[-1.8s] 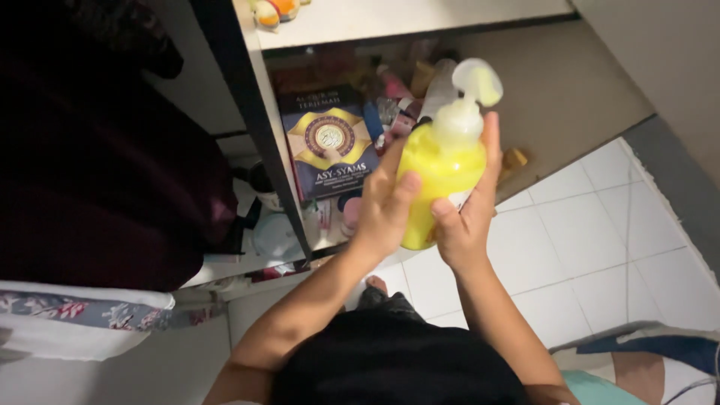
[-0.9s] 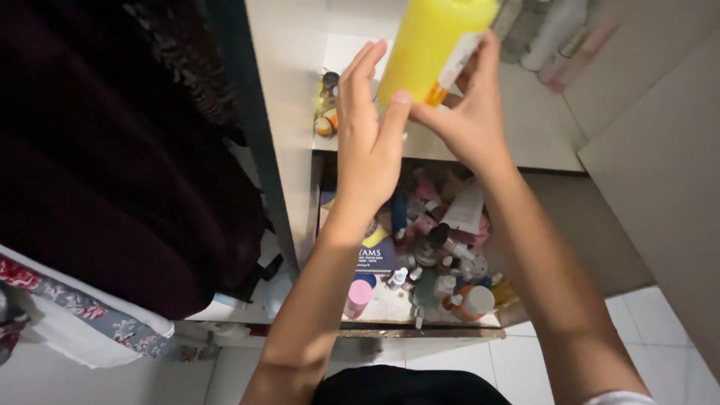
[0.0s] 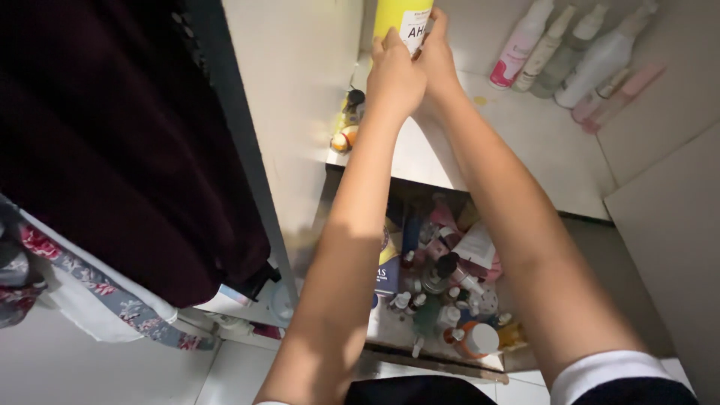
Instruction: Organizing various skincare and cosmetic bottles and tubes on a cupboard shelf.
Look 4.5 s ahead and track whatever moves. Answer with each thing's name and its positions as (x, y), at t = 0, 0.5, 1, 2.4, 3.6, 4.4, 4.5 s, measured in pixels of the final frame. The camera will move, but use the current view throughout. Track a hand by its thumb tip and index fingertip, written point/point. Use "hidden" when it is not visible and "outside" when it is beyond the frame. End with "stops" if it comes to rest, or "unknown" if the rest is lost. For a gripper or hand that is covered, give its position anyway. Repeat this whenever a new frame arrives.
yellow pump bottle: (402, 17) (395, 19) (399, 1) stops
small white-lidded jar: (484, 340) (484, 340) (484, 340) (495, 359) (490, 364) hidden hidden
orange-lidded jar: (468, 344) (468, 344) (468, 344) hidden hidden (491, 369) (491, 368)
left hand: (410, 64)/(388, 27) (404, 64)/(381, 21) (421, 69)/(402, 20) (491, 369)/(498, 337) (503, 385)/(504, 348) (420, 363)/(424, 356) (417, 365)/(419, 356)
right hand: (393, 50)/(429, 7) (396, 52)/(423, 4) (412, 61)/(440, 16) (488, 391)/(505, 380) (471, 379)/(506, 379) stops

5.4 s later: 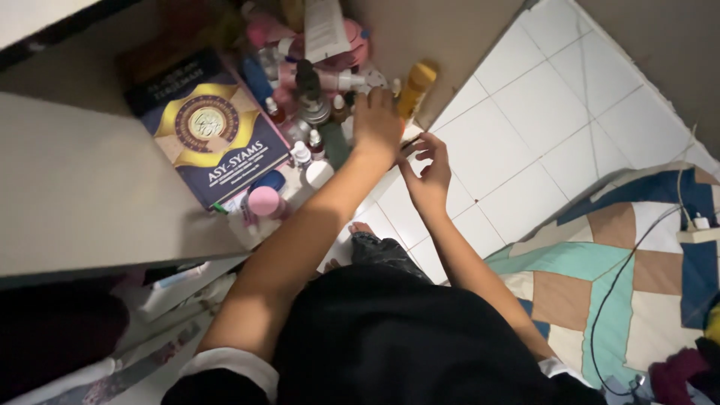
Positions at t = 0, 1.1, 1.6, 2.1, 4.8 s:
orange-lidded jar: (401, 130) (356, 154) (251, 16) outside hidden
left hand: (392, 144)/(388, 112) (347, 178)/(354, 123) (188, 28)/outside outside outside
right hand: (399, 161)/(423, 137) (396, 133)/(342, 138) (219, 89)/(203, 3) outside outside

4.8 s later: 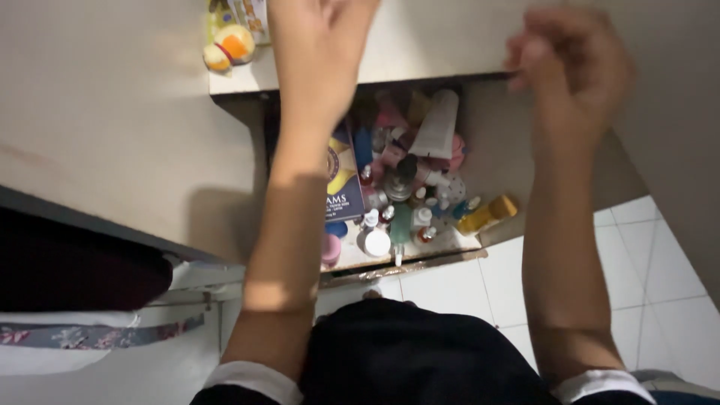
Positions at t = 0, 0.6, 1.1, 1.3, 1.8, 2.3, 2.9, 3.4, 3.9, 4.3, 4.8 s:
dark bottle with black cap: (402, 178) (401, 162) (435, 147) (439, 139) outside outside outside outside hidden hidden hidden
left hand: (380, 8)/(368, 7) (400, 161)/(399, 142) (444, 170)/(435, 147) (423, 127)/(443, 153) outside outside outside outside outside (421, 144)/(426, 132) (414, 170)/(427, 131)
right hand: (528, 39)/(530, 24) (402, 169)/(409, 145) (452, 135)/(448, 123) (484, 107)/(459, 93) outside outside outside outside outside (442, 144)/(454, 126) (437, 139)/(448, 129)

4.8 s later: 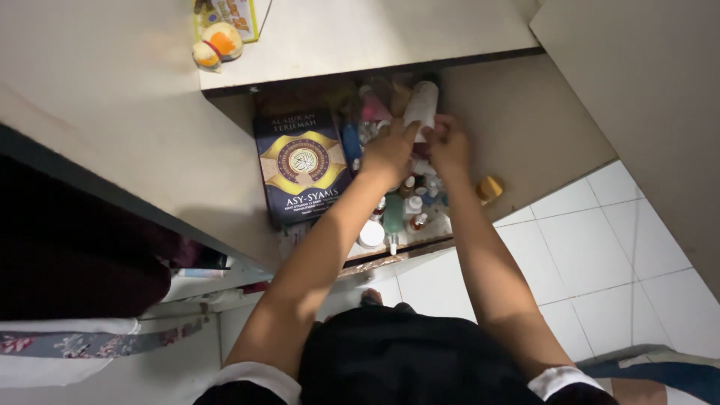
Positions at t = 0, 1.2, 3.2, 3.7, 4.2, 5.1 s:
white body serum tube: (421, 110) (405, 124) hidden hidden hidden hidden
translucent purple tube: hidden hidden (383, 128) (383, 128) (383, 128) (413, 133)
left hand: (406, 160)/(416, 121) (397, 81)/(380, 66) unknown
right hand: (426, 129)/(436, 118) (388, 204)/(393, 148) outside outside (428, 148)/(422, 129) (414, 147)/(424, 128)

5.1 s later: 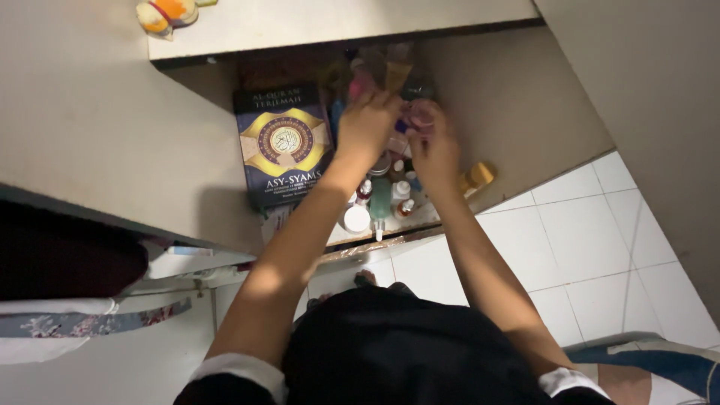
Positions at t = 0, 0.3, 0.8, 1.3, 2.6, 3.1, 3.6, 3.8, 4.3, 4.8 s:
translucent purple tube: (409, 115) (399, 93) (427, 36) outside hidden hidden hidden hidden hidden hidden
pink bottle with white cap: (396, 144) (396, 144) (396, 144) (396, 144) (396, 144) (396, 144) (396, 144) (396, 144) (398, 137) (396, 116)
left hand: (396, 116)/(397, 106) (394, 90)/(384, 85) (413, 73)/(408, 53) outside outside outside unknown
right hand: (410, 130)/(421, 108) (404, 121)/(399, 111) (421, 86)/(419, 71) outside outside outside (522, 21)/outside (433, 113)/(433, 91) (424, 154)/(430, 128) (415, 114)/(411, 102)

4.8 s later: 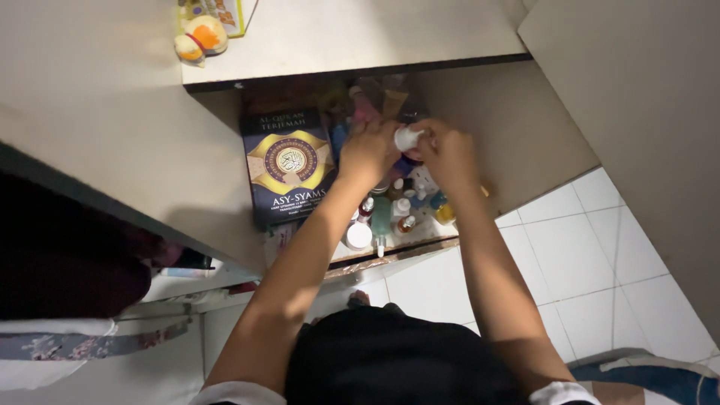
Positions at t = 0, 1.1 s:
pink bottle with white cap: (399, 141) outside
left hand: (393, 141)/(391, 123) outside
right hand: (417, 140)/(414, 129) (396, 72)/(419, 1)

